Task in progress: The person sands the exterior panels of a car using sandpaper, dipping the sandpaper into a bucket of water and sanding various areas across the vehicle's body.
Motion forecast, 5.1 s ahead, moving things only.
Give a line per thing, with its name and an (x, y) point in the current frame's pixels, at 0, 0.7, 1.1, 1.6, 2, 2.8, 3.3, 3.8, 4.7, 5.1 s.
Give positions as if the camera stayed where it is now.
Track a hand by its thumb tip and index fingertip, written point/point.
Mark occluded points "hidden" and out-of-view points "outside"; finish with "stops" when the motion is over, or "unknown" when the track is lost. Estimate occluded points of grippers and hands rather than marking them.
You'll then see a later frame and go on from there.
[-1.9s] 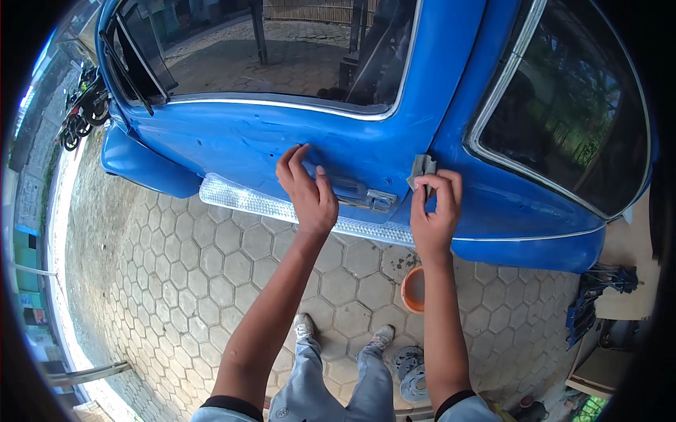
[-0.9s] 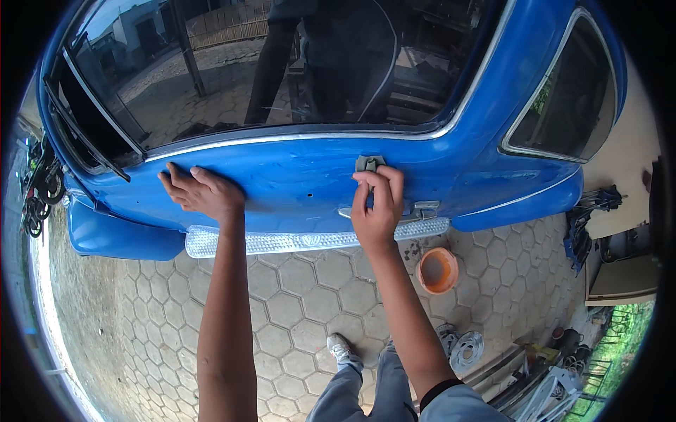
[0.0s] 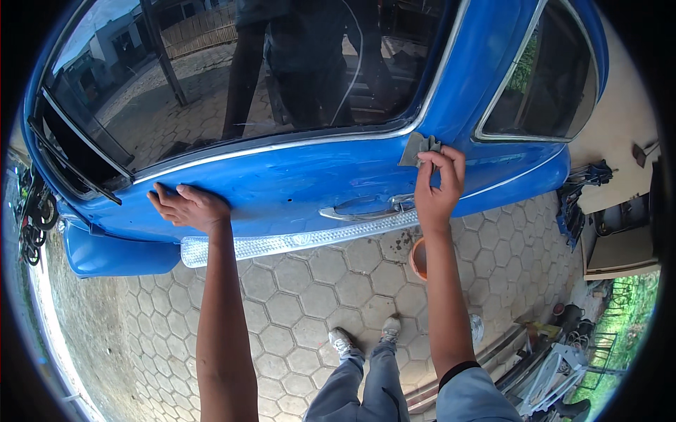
folded gray sandpaper: (418, 149) (428, 148) (340, 172) (366, 153) (350, 157) (356, 157) (370, 152) (298, 169) (366, 157) (282, 179)
right hand: (425, 161)/(421, 156) (442, 156)/(433, 151) (356, 179)/(350, 173) (376, 172)/(376, 146) (353, 176)/(350, 149) (355, 177)/(356, 151) (358, 174)/(365, 149) (310, 187)/(301, 162) (362, 178)/(366, 151) (292, 197)/(284, 171)

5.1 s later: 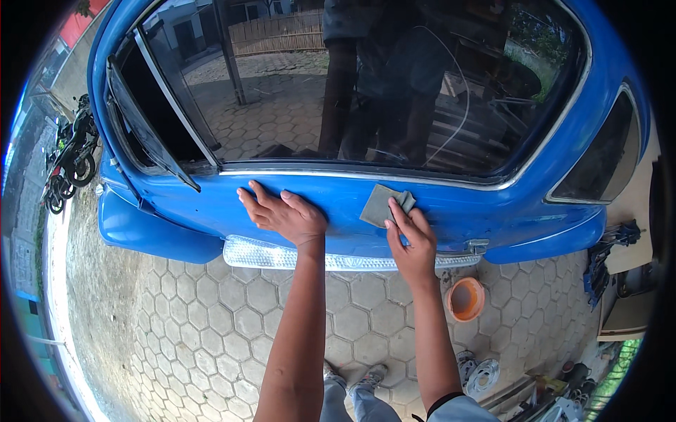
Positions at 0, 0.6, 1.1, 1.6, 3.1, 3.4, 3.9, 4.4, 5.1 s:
folded gray sandpaper: (384, 205) (348, 212) (345, 187) (405, 189) (381, 196) (479, 201) (493, 203) (480, 202) (481, 213)
left hand: (285, 191)/(250, 182) (284, 190)/(249, 181) (293, 185)/(256, 176) (277, 326)/(277, 316) (323, 202)/(307, 172) (343, 201)/(329, 166) stops
right hand: (388, 224)/(390, 198) (353, 230)/(349, 206) (350, 209)/(351, 182) (404, 207)/(408, 181) (382, 215)/(386, 191) (468, 215)/(479, 197) (485, 218)/(496, 195) (472, 221)/(486, 194) (472, 228)/(486, 207)

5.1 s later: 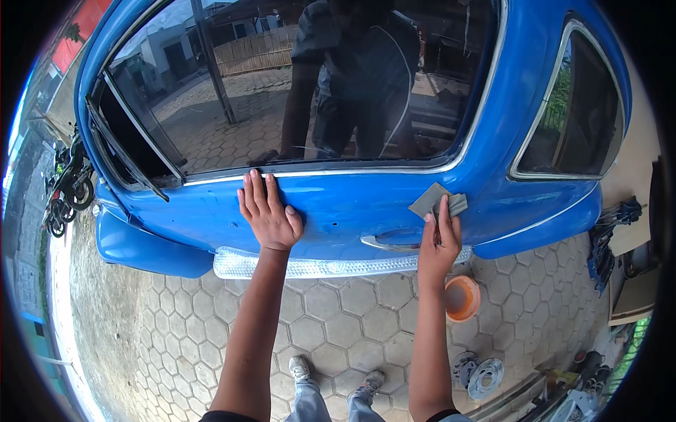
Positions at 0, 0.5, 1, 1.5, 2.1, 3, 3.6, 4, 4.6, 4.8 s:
folded gray sandpaper: (436, 202) (420, 216) (367, 220) (331, 222) (362, 214) (380, 215) (411, 184) (451, 202) (421, 207) (414, 206)
right hand: (429, 219)/(439, 195) (409, 229)/(416, 208) (370, 234)/(369, 212) (342, 238)/(342, 215) (360, 229)/(367, 205) (377, 225)/(391, 202) (393, 197)/(395, 205) (440, 208)/(439, 214) (416, 222)/(435, 208) (414, 213)/(427, 208)

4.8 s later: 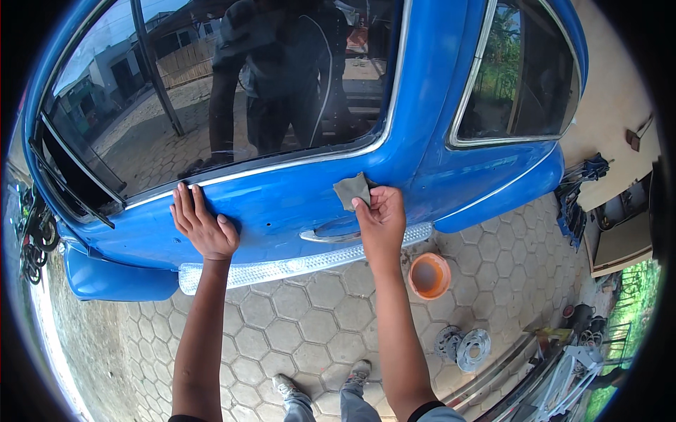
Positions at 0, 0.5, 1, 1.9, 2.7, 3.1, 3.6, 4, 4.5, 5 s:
folded gray sandpaper: (353, 191) (424, 191) (377, 201) (339, 232) (412, 248) (435, 196) (430, 169) (445, 152) (439, 154) (406, 253)
left hand: (220, 212)/(192, 183) (223, 210)/(196, 181) (227, 210)/(202, 180) (231, 210)/(207, 181) unknown
right hand: (354, 198)/(367, 190) (425, 213)/(423, 196) (381, 217)/(385, 213) (349, 233)/(348, 230) (399, 255)/(409, 254) (422, 194)/(430, 195) (421, 169)/(428, 167) (435, 153)/(440, 150) (431, 152)/(436, 151) (398, 258)/(400, 256)

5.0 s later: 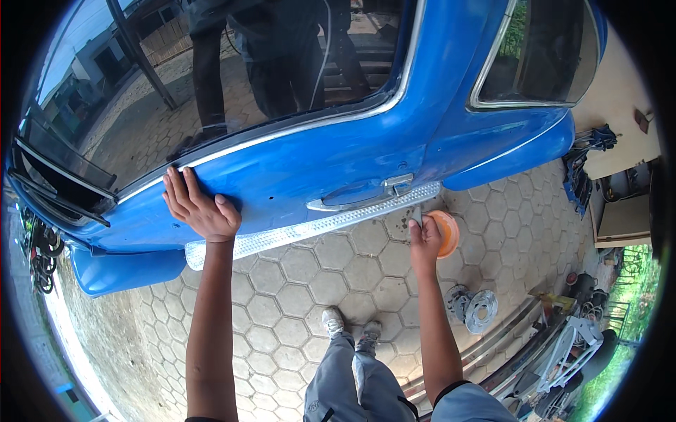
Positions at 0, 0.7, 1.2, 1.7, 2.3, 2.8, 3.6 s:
folded gray sandpaper: (417, 216) (361, 305) (325, 234) (251, 226) (286, 219) (240, 227) (293, 214)
left hand: (217, 191)/(184, 166) (226, 187)/(193, 157) (257, 303)/(246, 283) (269, 353)/(267, 351) (263, 351)/(261, 348) (267, 351)/(266, 349) (270, 341)/(269, 337)
right hand: (408, 222)/(411, 220) (359, 305)/(362, 306) (322, 236)/(329, 241) (250, 225)/(253, 225) (285, 216)/(290, 213) (241, 227)/(244, 225) (293, 213)/(299, 217)

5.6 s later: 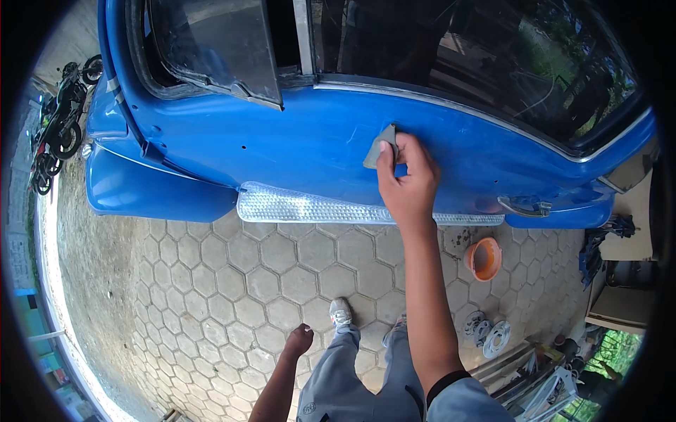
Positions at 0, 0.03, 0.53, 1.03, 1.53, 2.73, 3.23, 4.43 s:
folded gray sandpaper: (381, 148) (370, 141) (389, 184) (322, 168) (359, 140) (478, 145) (549, 196) (491, 176)
left hand: (311, 330)/(307, 326) (311, 331)/(307, 327) (306, 343)/(302, 338) (309, 339)/(305, 335) (306, 337)/(302, 333) (335, 332)/(331, 326) (433, 125)/(400, 83) (441, 121)/(412, 80)
right hand: (389, 151)/(393, 149) (372, 138)/(377, 135) (394, 184)/(397, 180) (327, 171)/(328, 164) (365, 138)/(366, 133) (490, 144)/(481, 131) (556, 195)/(553, 183) (488, 181)/(495, 174)

